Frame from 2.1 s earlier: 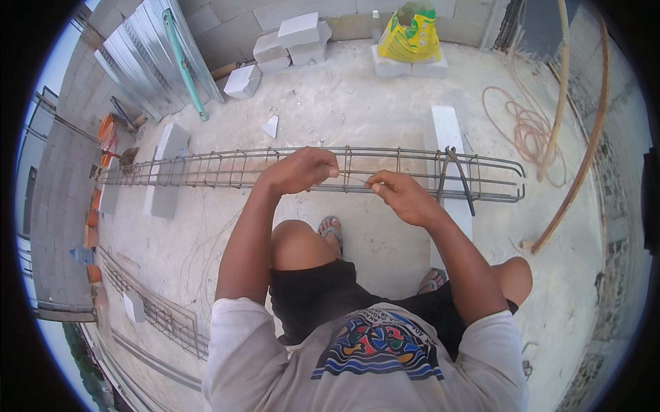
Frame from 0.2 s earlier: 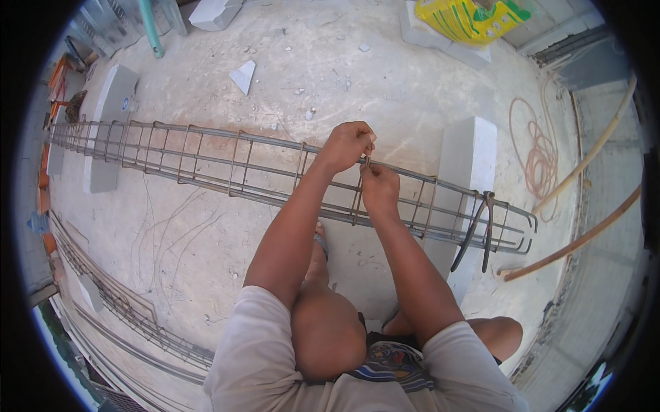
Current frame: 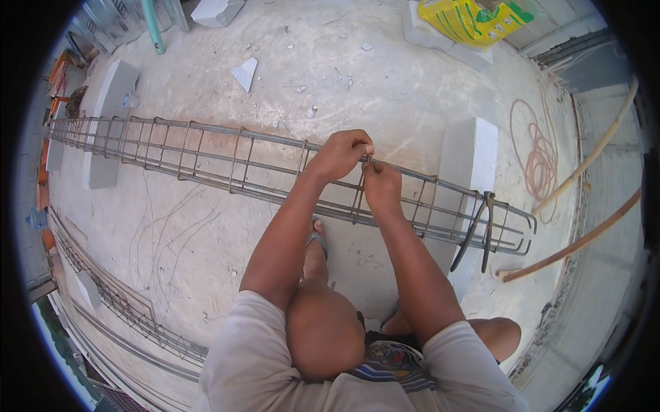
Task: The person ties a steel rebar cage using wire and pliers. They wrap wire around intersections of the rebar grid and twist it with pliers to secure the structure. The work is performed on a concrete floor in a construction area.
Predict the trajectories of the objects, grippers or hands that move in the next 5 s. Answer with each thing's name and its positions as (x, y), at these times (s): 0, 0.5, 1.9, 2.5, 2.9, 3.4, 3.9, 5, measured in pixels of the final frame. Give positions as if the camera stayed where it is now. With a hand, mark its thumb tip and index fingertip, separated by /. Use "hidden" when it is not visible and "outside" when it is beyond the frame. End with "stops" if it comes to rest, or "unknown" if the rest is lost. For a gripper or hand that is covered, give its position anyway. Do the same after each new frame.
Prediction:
left hand: (368, 147)/(368, 150) (361, 152)/(361, 153) (358, 152)/(361, 139) (367, 160)/(369, 144) (371, 163)/(371, 151) (373, 158)/(368, 145) (374, 156)/(368, 138) (376, 160)/(370, 149)
right hand: (365, 164)/(365, 171) (364, 160)/(365, 168) (368, 154)/(371, 169) (378, 163)/(382, 170) (388, 144)/(390, 148) (375, 142)/(378, 141) (382, 143)/(387, 144) (467, 234)/(495, 216)

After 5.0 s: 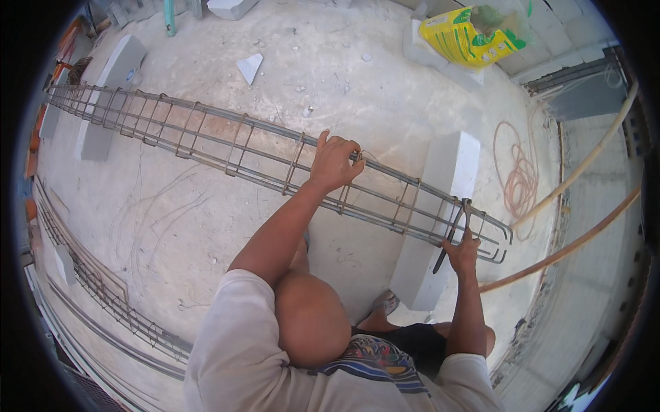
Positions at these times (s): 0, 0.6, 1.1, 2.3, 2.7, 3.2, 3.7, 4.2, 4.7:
steel tying pliers: (459, 225) (461, 228) (472, 210) (357, 133) (352, 132) (339, 126) (348, 117) (357, 117) (348, 110)
left hand: (359, 162)/(355, 152) (358, 163)/(355, 153) (358, 162)/(355, 153) (359, 161)/(356, 151) (360, 162)/(355, 143) (372, 168)/(376, 136) (394, 143)/(390, 136) (409, 140)/(401, 127) (409, 135)/(397, 125)
right hand: (440, 240)/(468, 225) (442, 249)/(463, 228) (473, 226)/(467, 210) (423, 139)/(394, 128) (419, 132)/(395, 129) (411, 137)/(405, 128) (400, 108)/(389, 96) (417, 138)/(420, 122) (414, 111)/(412, 104)

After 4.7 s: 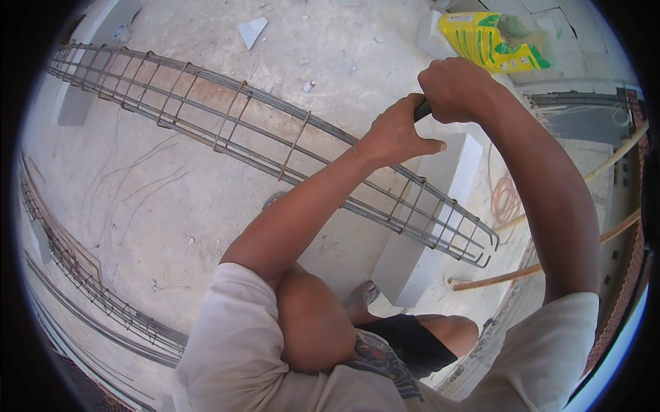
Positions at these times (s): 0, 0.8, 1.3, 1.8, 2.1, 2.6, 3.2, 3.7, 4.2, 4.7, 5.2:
steel tying pliers: (421, 110) (432, 112) (414, 125) (409, 135) (413, 164) (403, 215) (390, 212) (397, 221) (400, 224) (396, 222) (395, 220)
long thin tie wire: (133, 193) (133, 193) (133, 193) (133, 193) (133, 193) (133, 193) (133, 193) (133, 193) (139, 212) (154, 217) (152, 220)
left hand: (433, 134)/(419, 120) (441, 132)/(430, 125) (445, 142)/(435, 113) (432, 133)/(425, 119) (288, 128)/(292, 122) (238, 283)/(235, 283) (188, 235)/(185, 232) (178, 183)/(176, 171) (174, 186)/(175, 182) (209, 201)/(210, 199) (199, 197)/(197, 188)
right hand: (445, 111)/(444, 103) (454, 122)/(456, 105) (460, 123)/(461, 112) (455, 132)/(455, 124) (456, 191)/(439, 178) (403, 248)/(405, 233) (384, 249)/(405, 220) (391, 260)/(410, 229) stops

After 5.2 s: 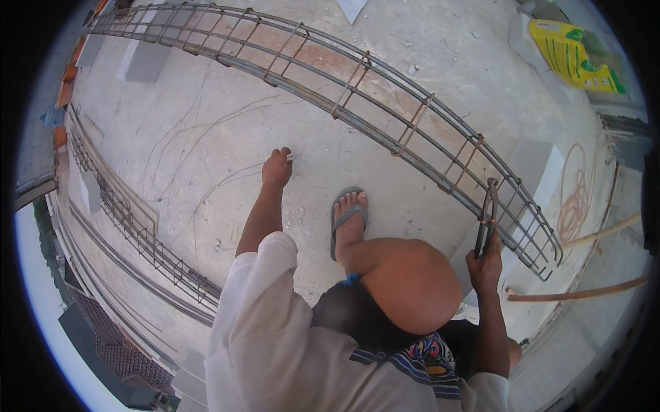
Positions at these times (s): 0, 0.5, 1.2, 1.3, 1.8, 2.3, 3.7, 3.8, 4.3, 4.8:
steel tying pliers: (487, 216) (487, 217) (489, 238) (481, 242) (485, 279) (485, 326) (484, 296) (469, 294) (493, 267) (488, 280)
long thin tie wire: (229, 179) (243, 179) (179, 183) (175, 172) (232, 188) (360, 239) (426, 261) (420, 255) (449, 189) (570, 318)
left hand: (289, 162)/(287, 153) (317, 161)/(315, 159) (211, 177)/(222, 166) (196, 168)/(209, 150) (385, 278)/(375, 245) (443, 345)/(454, 327) (473, 335)/(475, 326) (469, 330)/(469, 321) (600, 310)/(597, 288) unknown
right hand: (474, 254)/(498, 227) (475, 254)/(497, 228) (475, 264)/(474, 248) (472, 271)/(473, 249) (486, 305)/(503, 279) (508, 330)/(526, 317) (487, 307)/(502, 304) (472, 311)/(483, 304) (486, 283)/(497, 282) (543, 339)/(553, 305)

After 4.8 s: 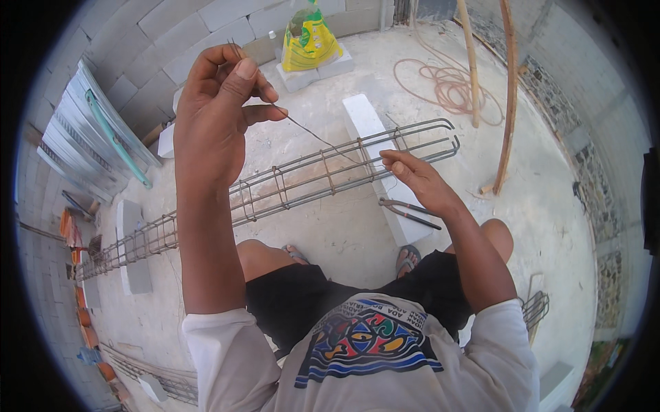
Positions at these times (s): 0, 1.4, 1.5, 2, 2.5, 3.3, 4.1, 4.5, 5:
long thin tie wire: (330, 146) (464, 149) (467, 156) (472, 145) (474, 145) (456, 157) (387, 168) (374, 164) (377, 194)
hooked steel rebar rod: hidden (322, 195) (322, 195) (340, 193) (343, 168) (347, 165) (344, 166) (344, 165) (328, 171)
left hand: (245, 59)/(247, 54) (330, 169)/(328, 170) (339, 181)/(338, 181) (351, 190)/(349, 189) (353, 170)/(350, 173) (361, 164)/(358, 165) (358, 166)/(359, 170) (355, 168)/(357, 170) (283, 129)/(284, 131)
right hand: (391, 174)/(388, 154) (466, 152)/(466, 155) (470, 158)/(469, 162) (475, 148)/(474, 153) (476, 148)/(474, 152) (459, 158)/(454, 160) (387, 168)/(385, 167) (376, 158)/(374, 164) (375, 158)/(374, 161)

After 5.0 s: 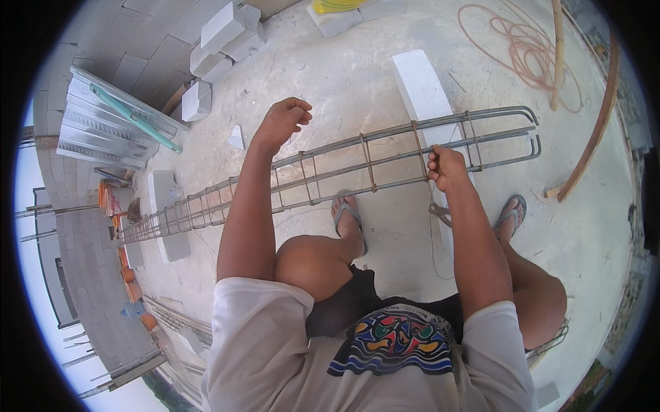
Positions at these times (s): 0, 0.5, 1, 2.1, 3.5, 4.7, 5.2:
long thin tie wire: (430, 196) (427, 194) (429, 187) (473, 147) (470, 141) stops
hooked steel rebar rod: (371, 163) (394, 158) (422, 151) (425, 150) (425, 147) (427, 148) (423, 152)
left hand: (307, 114)/(310, 112) (435, 122)/(432, 117) (459, 140)/(458, 145) (470, 138)/(462, 143) (469, 132)/(465, 133) (468, 143)/(467, 142) (463, 146)/(460, 142)
right hand: (433, 146)/(432, 150) (431, 148)/(429, 153) (432, 151)/(428, 154) (484, 152)/(485, 154) (473, 148)/(471, 159) (471, 145)/(471, 155) (470, 143)/(472, 155)

